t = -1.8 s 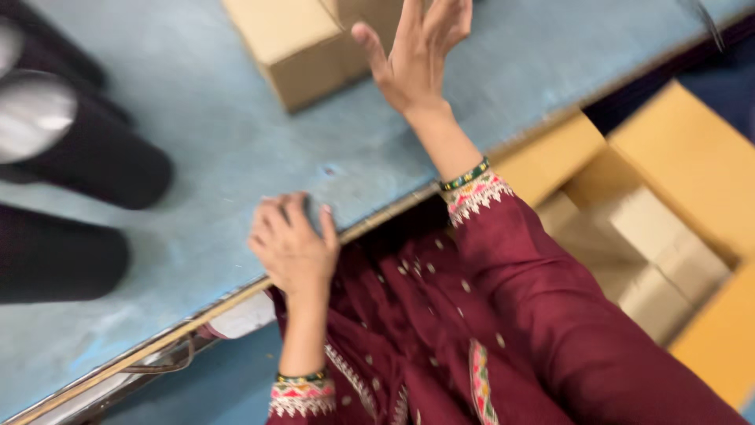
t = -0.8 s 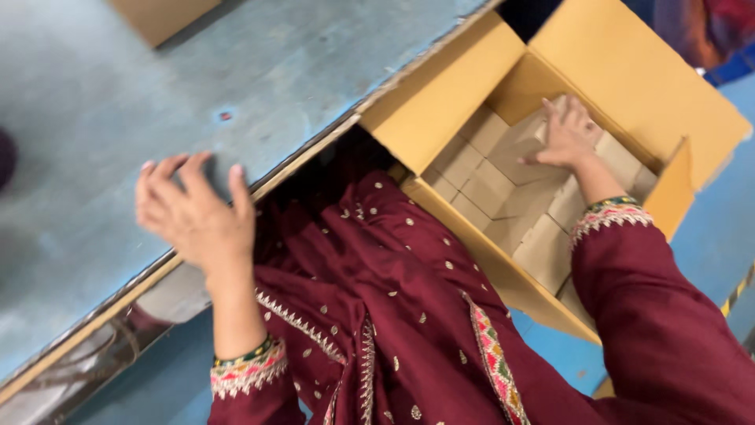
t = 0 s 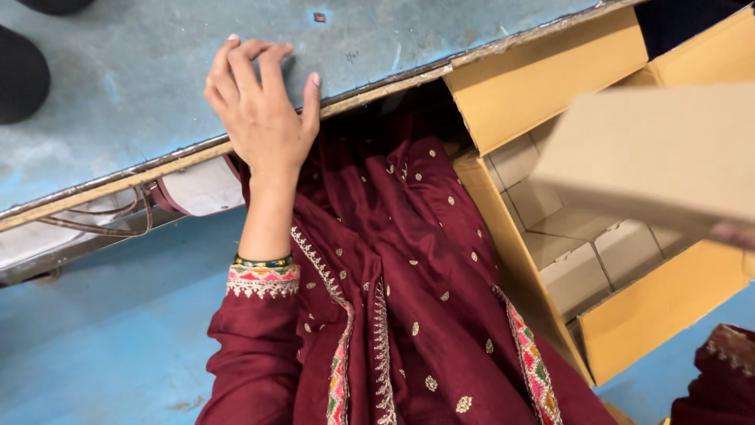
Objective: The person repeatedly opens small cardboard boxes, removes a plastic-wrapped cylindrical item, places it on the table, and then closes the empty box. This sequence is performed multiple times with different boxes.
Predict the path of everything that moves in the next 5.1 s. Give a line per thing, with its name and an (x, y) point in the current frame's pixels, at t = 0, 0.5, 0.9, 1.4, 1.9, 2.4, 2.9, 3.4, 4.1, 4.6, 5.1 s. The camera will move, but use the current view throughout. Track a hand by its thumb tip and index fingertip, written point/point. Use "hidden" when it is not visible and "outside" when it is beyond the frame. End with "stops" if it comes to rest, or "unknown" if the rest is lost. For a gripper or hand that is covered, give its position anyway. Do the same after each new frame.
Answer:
small cardboard box: (552, 216) (497, 259) (472, 250) (477, 228) (455, 219) (460, 207) (484, 197) (481, 190) (462, 200) (476, 214) (481, 230)
left hand: (310, 82)/(285, 61) (463, 295)/(467, 248) (451, 269)/(449, 239) (439, 246)/(417, 229) (419, 236)/(418, 216) (420, 227)/(417, 214) (438, 241)/(451, 210) (478, 242)/(501, 233) (459, 269)/(478, 256) (464, 269)/(475, 251) (421, 233)/(421, 221)

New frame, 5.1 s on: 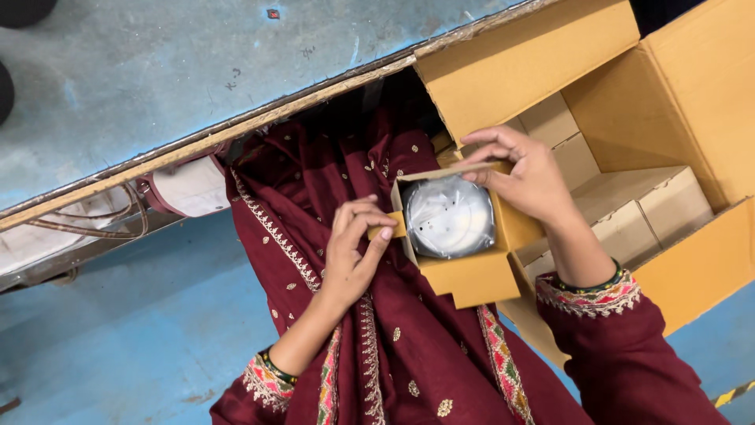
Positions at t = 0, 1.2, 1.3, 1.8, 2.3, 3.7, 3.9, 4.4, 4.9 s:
small cardboard box: (453, 224) (449, 204) (448, 205) (437, 212) (421, 215) (415, 220) (409, 216) (425, 208) (420, 209)
black cylindrical tumbler: (449, 217) (449, 217) (449, 217) (449, 217) (421, 214) (278, 212) (42, 147) outside outside
clear plastic bag: (449, 213) (435, 182) (436, 180) (427, 184) (411, 193) (422, 226) (377, 223) (387, 214) (385, 208)
left hand: (393, 228)/(392, 216) (421, 179)/(411, 163) (410, 178)/(400, 169) (384, 190)/(390, 177) (427, 240)/(424, 236) (209, 241)/(179, 212) outside outside (39, 31)/outside
right hand: (468, 180)/(463, 138) (450, 177)/(455, 164) (459, 170)/(464, 162) (450, 216)/(446, 141) (437, 274)/(440, 131) (417, 258)/(400, 158) (415, 255)/(400, 166) (424, 237)/(413, 165) (423, 237)/(413, 176)

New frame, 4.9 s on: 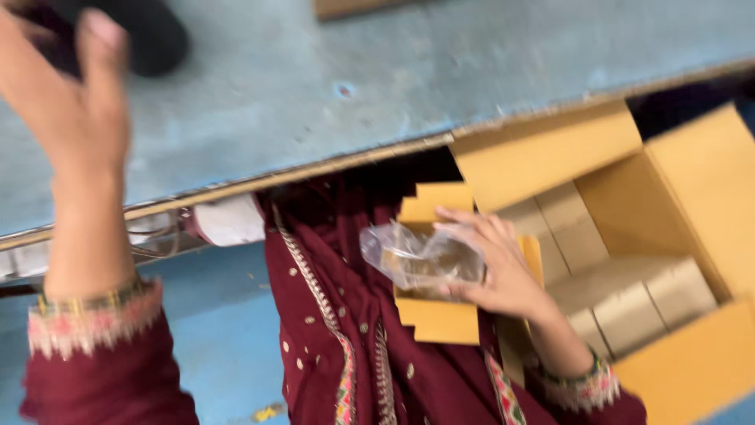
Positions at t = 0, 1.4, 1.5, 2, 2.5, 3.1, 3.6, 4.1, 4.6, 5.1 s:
small cardboard box: (441, 266) (459, 278) (463, 277) (473, 264) (466, 263) (456, 268) (458, 267) (457, 267) (470, 221) outside
left hand: (183, 92)/(140, 54) (458, 298)/(447, 252) (457, 295)/(454, 258) (465, 279)/(466, 247) (437, 273)/(432, 261) (436, 260)/(436, 247) (444, 260)/(438, 245) (451, 268)/(434, 243) (270, 126)/(263, 122) (287, 118)/(274, 113)
right hand: (441, 292)/(438, 235) (502, 257)/(481, 256) (507, 253)/(490, 250) (599, 302)/(561, 240) (453, 300)/(457, 271) (434, 315)/(426, 217) (436, 317)/(435, 211) (432, 317)/(425, 221) (508, 280)/(502, 187) outside

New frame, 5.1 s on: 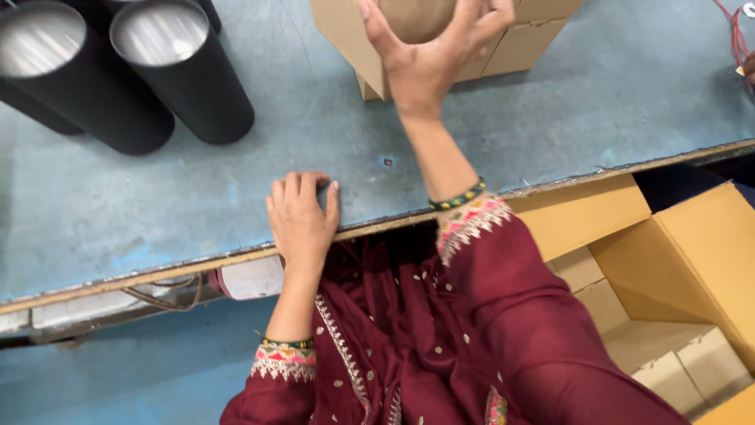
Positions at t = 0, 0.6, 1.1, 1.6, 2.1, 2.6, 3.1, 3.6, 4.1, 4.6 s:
small cardboard box: (389, 33) (405, 57) hidden hidden hidden hidden hidden hidden hidden hidden
small cardboard box: (663, 380) (663, 380) (663, 380) (663, 380) (663, 380) (663, 380) (663, 380) (635, 359) (620, 337) (551, 351)
large open yellow carton: (643, 313) (643, 313) (643, 313) (636, 336) (627, 351) (625, 357) (646, 343) stops
left hand: (334, 185)/(323, 181) (327, 190)/(317, 188) (297, 211)/(293, 205) (299, 217)/(297, 212) (290, 217)/(290, 213) (278, 188)/(258, 198) (276, 205)/(256, 217) (260, 220)/(242, 227) (313, 208)/(306, 204) (375, 263)/(368, 265)
right hand: (358, 1)/outside (414, 65)/(514, 36) (683, 278)/(727, 291) (701, 297)/outside outside outside (665, 378)/(693, 371) (609, 386)/(619, 346) (624, 353)/(667, 292) (579, 416)/(549, 304)

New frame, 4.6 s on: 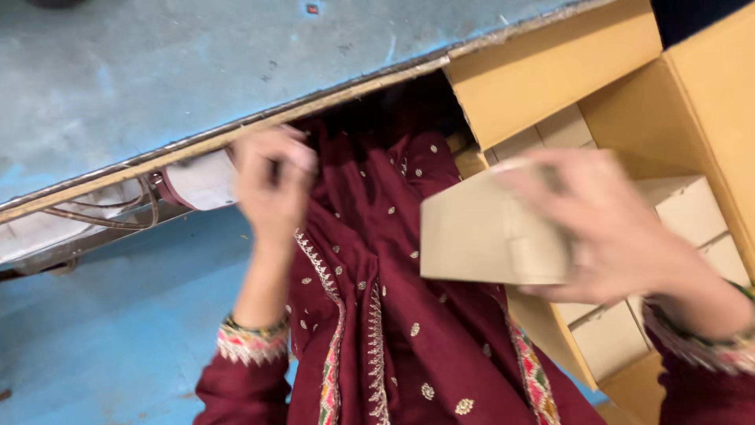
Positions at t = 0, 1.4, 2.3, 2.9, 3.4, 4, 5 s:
small cardboard box: (501, 227) (447, 224) (447, 227) (457, 215) (473, 212) (458, 216) (456, 252)
left hand: (308, 149)/(300, 153) (423, 243)/(418, 210) (420, 242)/(412, 213) (402, 233)/(393, 210) (453, 264)/(441, 224) (439, 253)/(460, 269) (439, 185)/(444, 186)
right hand: (535, 283)/(510, 174) (447, 277)/(432, 188) (456, 282)/(432, 229) (584, 220)/(599, 177) (546, 244)/(558, 184) (490, 252)/(495, 147) (483, 289)/(482, 195)

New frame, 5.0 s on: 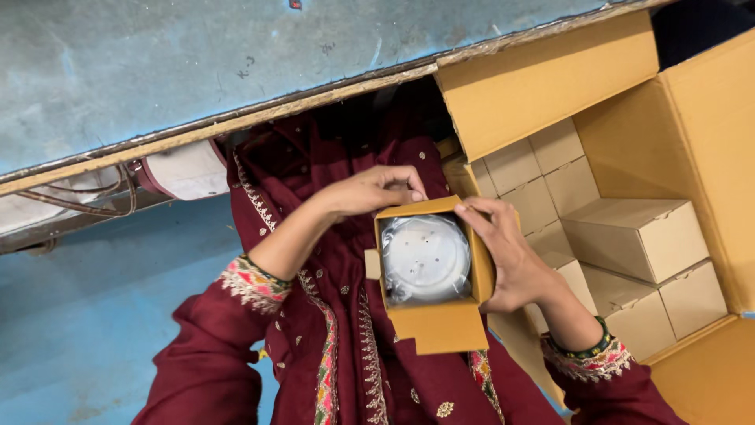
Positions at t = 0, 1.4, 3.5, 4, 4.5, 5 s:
small cardboard box: (431, 266) (381, 252) (414, 233) (400, 242) (418, 241) (438, 240)
black cylindrical tumbler: (425, 257) (379, 251) outside outside hidden hidden
clear plastic bag: (422, 262) (348, 235) (402, 233) (406, 261) stops
left hand: (421, 194)/(426, 195) (368, 277)/(371, 270) outside (401, 280)/(411, 230) (393, 256)/(408, 215) (413, 331)/(419, 196)
right hand: (458, 303)/(462, 208) (401, 300)/(404, 216) (435, 279)/(426, 202) (422, 290)/(418, 222) (492, 292)/(488, 188) (539, 273)/(530, 184)

